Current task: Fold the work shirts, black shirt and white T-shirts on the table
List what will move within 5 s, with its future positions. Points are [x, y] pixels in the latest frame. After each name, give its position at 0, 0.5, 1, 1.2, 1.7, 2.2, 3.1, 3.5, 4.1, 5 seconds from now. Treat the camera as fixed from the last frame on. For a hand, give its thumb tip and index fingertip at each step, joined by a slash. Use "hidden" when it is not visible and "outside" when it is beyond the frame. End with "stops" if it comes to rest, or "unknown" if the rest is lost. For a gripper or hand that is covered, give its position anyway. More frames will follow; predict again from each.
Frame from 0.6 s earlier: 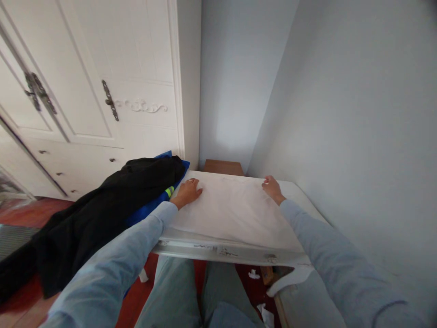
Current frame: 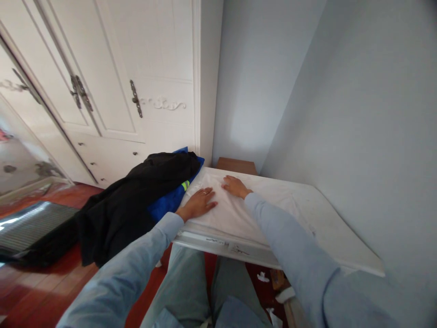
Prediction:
white T-shirt: [244, 210] [242, 209] [243, 210] [241, 208] [246, 207] [244, 209] [297, 222] [287, 224] [275, 221] [285, 223]
left hand: [216, 203]/[215, 194] [216, 204]/[216, 194] [217, 204]/[216, 193] [217, 204]/[216, 193] [215, 203]/[216, 193] [214, 204]/[214, 194] [251, 212]/[242, 201] [246, 204]/[240, 197] [237, 180]/[236, 181] [272, 208]/[269, 199]
right hand: [223, 185]/[222, 179] [218, 183]/[219, 178] [235, 181]/[235, 176] [251, 184]/[252, 178] [291, 197]/[291, 192] [272, 202]/[268, 193] [294, 222]/[288, 211] [243, 191]/[240, 184] [253, 190]/[252, 183] [261, 190]/[259, 184]

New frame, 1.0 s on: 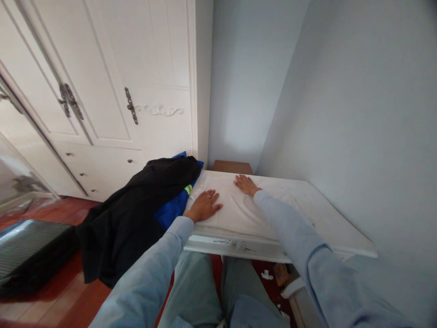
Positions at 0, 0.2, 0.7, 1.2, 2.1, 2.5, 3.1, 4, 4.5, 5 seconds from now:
white T-shirt: [246, 210] [243, 207] [248, 207] [246, 209] [298, 215] [288, 218] [276, 217] [286, 219] [296, 222] [301, 223]
left hand: [221, 205]/[219, 195] [220, 205]/[218, 195] [219, 205]/[218, 195] [218, 206]/[216, 196] [254, 210]/[244, 200] [248, 203]/[242, 197] [238, 180]/[237, 182] [274, 205]/[269, 196] [296, 230]/[287, 213] [301, 243]/[294, 218]
right hand: [235, 182]/[235, 177] [251, 184]/[250, 179] [288, 194]/[288, 189] [272, 199]/[267, 191] [295, 216]/[288, 207] [244, 191]/[240, 185] [253, 189]/[251, 183] [261, 189]/[257, 183] [282, 182]/[284, 182] [306, 190]/[305, 186]

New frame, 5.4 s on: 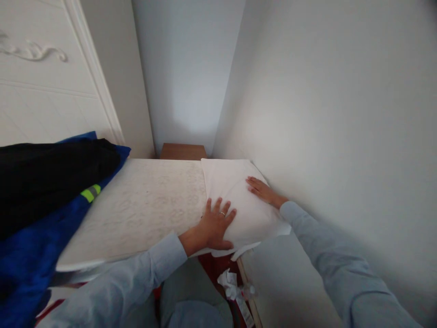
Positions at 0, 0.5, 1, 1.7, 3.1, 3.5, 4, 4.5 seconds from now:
white T-shirt: [242, 206] [240, 204] [241, 203] [254, 206] [247, 224] stops
left hand: [233, 248]/[235, 210] [230, 246]/[235, 211] [229, 244]/[235, 212] [234, 253]/[238, 216] [181, 296]/[192, 286] [180, 298]/[192, 281] [183, 298]/[193, 282] [183, 299]/[191, 290]
right hand: [248, 189]/[244, 181] [232, 178]/[232, 171] [240, 181]/[241, 174] [265, 232]/[266, 218] [172, 293]/[166, 298] [170, 291]/[167, 297] [171, 289]/[170, 293] [172, 287]/[170, 294]

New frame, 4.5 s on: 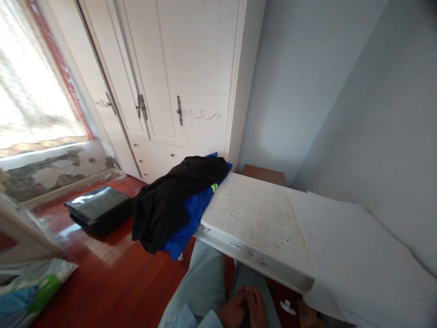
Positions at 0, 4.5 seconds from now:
black shirt: [171, 196] [248, 279]
left hand: [254, 307]/[261, 305] [215, 231]/[211, 229]
right hand: [248, 286]/[242, 292] [301, 258]/[304, 240]

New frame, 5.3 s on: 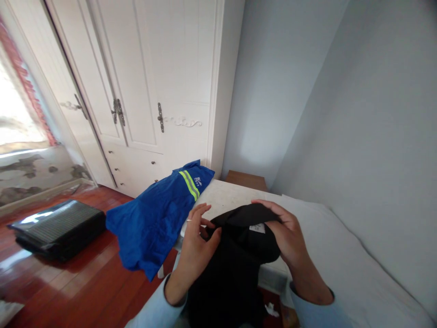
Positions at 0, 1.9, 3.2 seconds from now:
black shirt: [229, 269] [248, 236] [247, 238]
left hand: [223, 229]/[211, 207] [184, 163]/[175, 158] [195, 185]/[190, 179]
right hand: [264, 220]/[252, 203] [339, 202]/[323, 190] [294, 206]/[302, 212]

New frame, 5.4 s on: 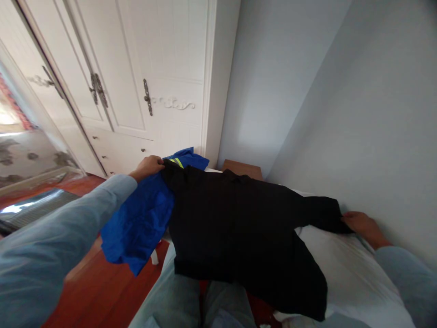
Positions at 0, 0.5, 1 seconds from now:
left hand: [164, 167]/[162, 165] [174, 154]/[171, 156] [183, 158]/[176, 153]

